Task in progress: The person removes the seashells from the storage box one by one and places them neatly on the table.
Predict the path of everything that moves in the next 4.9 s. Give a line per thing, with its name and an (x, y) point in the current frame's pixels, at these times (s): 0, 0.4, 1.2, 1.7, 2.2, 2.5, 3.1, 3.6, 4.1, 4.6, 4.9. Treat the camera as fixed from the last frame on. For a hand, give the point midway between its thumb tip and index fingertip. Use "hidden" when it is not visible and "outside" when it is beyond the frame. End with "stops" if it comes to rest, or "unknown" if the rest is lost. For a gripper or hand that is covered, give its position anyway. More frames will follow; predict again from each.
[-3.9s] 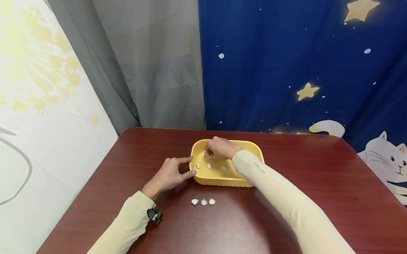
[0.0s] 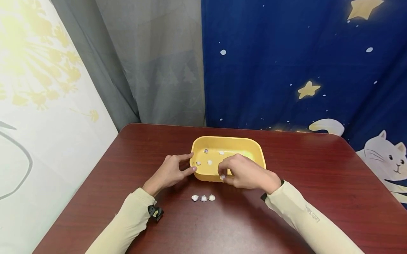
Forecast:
small pinkish-white seashell: (223, 178) (221, 187) (220, 197) stops
right hand: (219, 180) (218, 188) (218, 197) (216, 198) (217, 198) (217, 198) (217, 197) (217, 192) (219, 177) (223, 162) (222, 158)

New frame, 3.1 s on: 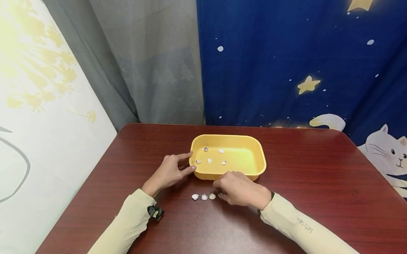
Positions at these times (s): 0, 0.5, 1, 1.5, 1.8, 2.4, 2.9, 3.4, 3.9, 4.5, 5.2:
small white seashell: (224, 163) (224, 163) (224, 163) (224, 163) (224, 163) hidden hidden (226, 160) (230, 163) (234, 168) (233, 185)
right hand: (217, 196) (217, 191) (219, 176) (222, 161) (221, 157) (222, 163) (222, 161) (225, 158) (228, 163) (232, 170) (230, 187)

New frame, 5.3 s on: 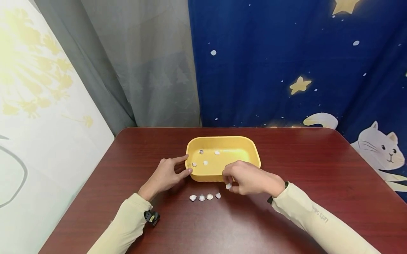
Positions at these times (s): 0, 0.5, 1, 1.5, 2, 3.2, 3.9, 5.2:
small white seashell: (228, 186) (226, 196) stops
white seashell: (195, 164) (195, 164) (195, 164) (195, 164) (195, 164) (195, 164) hidden (205, 166)
right hand: (226, 187) (226, 196) (225, 198) (225, 199) (225, 196) (197, 162) (191, 165) (203, 169)

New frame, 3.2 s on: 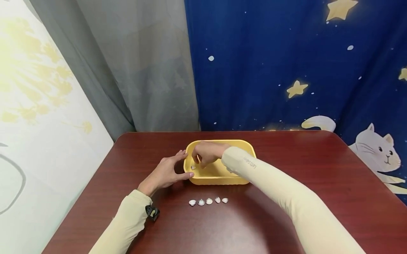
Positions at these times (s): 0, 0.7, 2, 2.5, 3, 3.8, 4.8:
white seashell: (193, 167) hidden (204, 169) (203, 185) (196, 205) (193, 210) (192, 209)
right hand: (196, 166) (191, 168) (202, 172) (200, 187) (193, 207) (190, 212) (192, 199)

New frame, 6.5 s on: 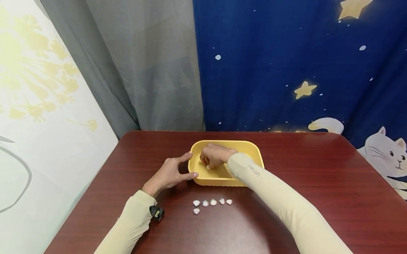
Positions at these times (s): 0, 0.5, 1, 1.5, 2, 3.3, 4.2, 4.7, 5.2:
cream-white seashell: (208, 167) (209, 166) (212, 165) (213, 167) (210, 179) (206, 212) stops
right hand: (205, 167) (208, 166) (210, 166) (209, 168) (206, 182) (201, 214) (202, 213) (205, 207) (212, 182)

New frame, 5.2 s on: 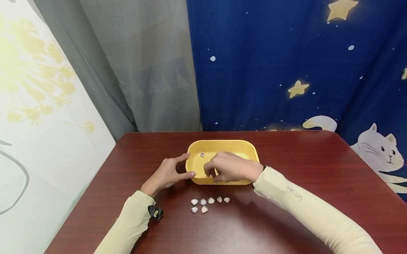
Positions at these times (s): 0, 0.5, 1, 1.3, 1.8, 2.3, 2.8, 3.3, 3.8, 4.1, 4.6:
right hand: (209, 179) (209, 157) (212, 154) (213, 154) (215, 155) (214, 156) (212, 154) (215, 157) (216, 157) (212, 158) (210, 157)

